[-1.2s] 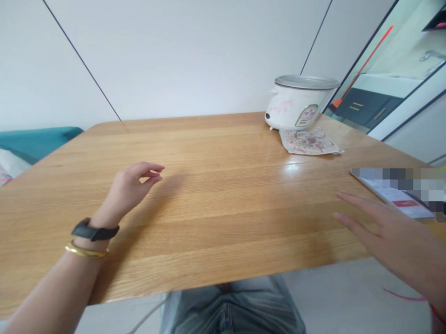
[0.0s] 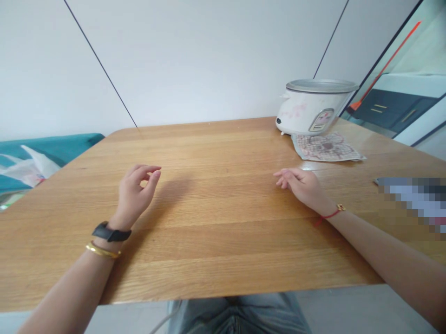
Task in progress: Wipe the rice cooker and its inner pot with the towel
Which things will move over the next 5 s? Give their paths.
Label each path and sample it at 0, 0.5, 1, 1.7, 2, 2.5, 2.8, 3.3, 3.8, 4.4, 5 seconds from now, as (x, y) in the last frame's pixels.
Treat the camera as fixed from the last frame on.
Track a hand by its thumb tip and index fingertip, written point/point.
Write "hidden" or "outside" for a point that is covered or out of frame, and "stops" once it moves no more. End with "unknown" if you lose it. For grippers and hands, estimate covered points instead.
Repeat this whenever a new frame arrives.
left hand: (158, 172)/(160, 171) (169, 179)/(169, 182) (173, 182)/(172, 184) (175, 183)/(174, 185) (172, 183)/(171, 183) (172, 184)/(172, 183) (175, 185)/(174, 185) (175, 185)/(174, 182) (175, 186)/(175, 185) (177, 187)/(176, 187) (180, 190)/(177, 192)
right hand: (283, 169)/(275, 179) (282, 170)/(275, 178) (281, 170)/(275, 178) (281, 171)/(274, 178) (280, 172)/(273, 178) (279, 173)/(274, 180) (279, 173)/(274, 179) (279, 174)/(274, 180) (279, 174)/(274, 180) (273, 179)/(278, 189) (273, 180)/(277, 188)

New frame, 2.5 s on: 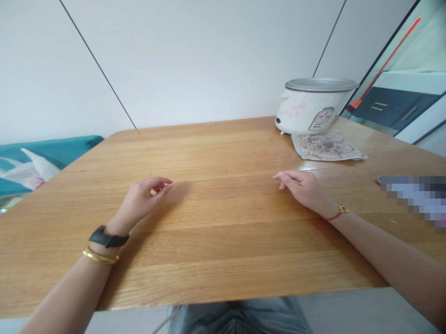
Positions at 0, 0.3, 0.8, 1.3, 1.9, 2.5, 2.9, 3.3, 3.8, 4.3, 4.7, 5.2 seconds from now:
left hand: (171, 186)/(171, 185) (173, 187)/(173, 186) (173, 187)/(173, 184) (173, 188)/(173, 187) (175, 189)/(175, 189) (178, 192)/(175, 194) (178, 192)/(174, 197) (177, 193)/(173, 197) stops
right hand: (279, 174)/(274, 180) (278, 174)/(274, 180) (279, 174)/(274, 181) (279, 175)/(274, 180) (273, 180)/(278, 190) (273, 180)/(277, 189) (273, 180)/(277, 189) (277, 181)/(281, 191) (282, 178)/(283, 191) (282, 178)/(281, 183) stops

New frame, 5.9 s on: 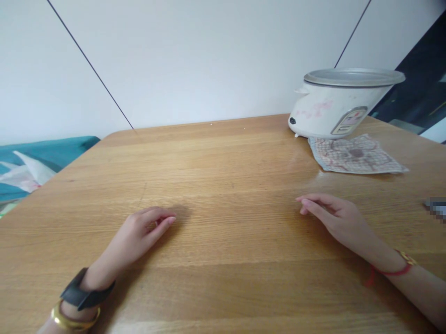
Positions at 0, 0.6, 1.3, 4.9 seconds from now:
left hand: (173, 220)/(174, 221) (173, 223)/(175, 223) (175, 224)/(177, 224) (118, 192)/(125, 186)
right hand: (301, 201)/(302, 210) (302, 202)/(301, 209) (301, 201)/(301, 209) (310, 161)/(322, 169)

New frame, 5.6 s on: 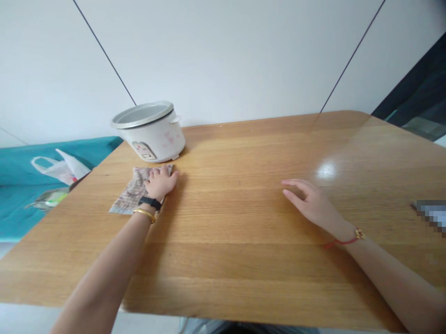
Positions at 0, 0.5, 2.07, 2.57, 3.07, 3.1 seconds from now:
left hand: (181, 173)/(169, 168) (181, 187)/(182, 170) (177, 198)/(158, 175) (176, 189)/(168, 175) (176, 191)/(176, 182) (176, 191)/(176, 182)
right hand: (284, 193)/(280, 188) (289, 195)/(284, 191) (308, 189)/(304, 187) (308, 189)/(319, 181) (311, 189)/(327, 172) (311, 189)/(328, 172)

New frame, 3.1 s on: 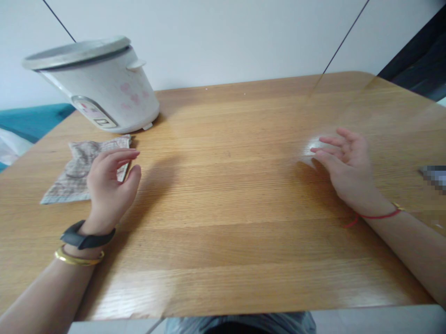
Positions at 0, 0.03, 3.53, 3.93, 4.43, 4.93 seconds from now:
pink patterned towel: (79, 172) (79, 172) hidden (227, 153) (243, 170) (243, 169)
right hand: (314, 156)/(336, 134) (314, 156)/(337, 133) (256, 177)/(247, 152) (251, 135)/(244, 130) (255, 145)/(256, 144) (251, 133)/(256, 126)

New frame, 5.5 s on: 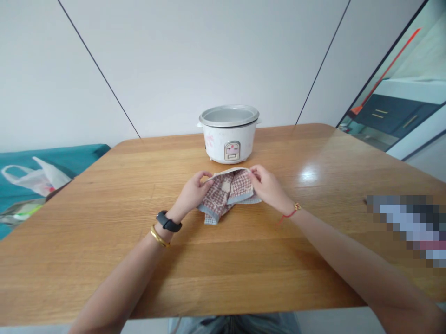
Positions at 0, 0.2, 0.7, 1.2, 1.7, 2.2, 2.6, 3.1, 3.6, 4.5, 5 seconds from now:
pink patterned towel: (227, 193) (226, 188) (224, 135) (234, 254) (231, 241) (230, 236) (229, 230) (222, 242) (221, 222) (225, 241) (228, 229)
left hand: (217, 184)/(213, 179) (209, 192)/(202, 188) (169, 98)/(158, 97) (159, 260)/(154, 258) (187, 209)/(190, 210) (185, 203)/(185, 204) (189, 202)/(188, 202) (177, 207)/(170, 209) (164, 196)/(156, 201) (137, 244)/(134, 250) (186, 206)/(181, 210)
right hand: (248, 174)/(246, 176) (261, 155)/(259, 154) (306, 101)/(296, 100) (313, 258)/(304, 257) (259, 209)/(261, 211) (263, 204)/(266, 205) (255, 204)/(254, 198) (259, 222)/(257, 213) (279, 197)/(281, 199) (308, 217)/(316, 223) (261, 194)/(262, 194)

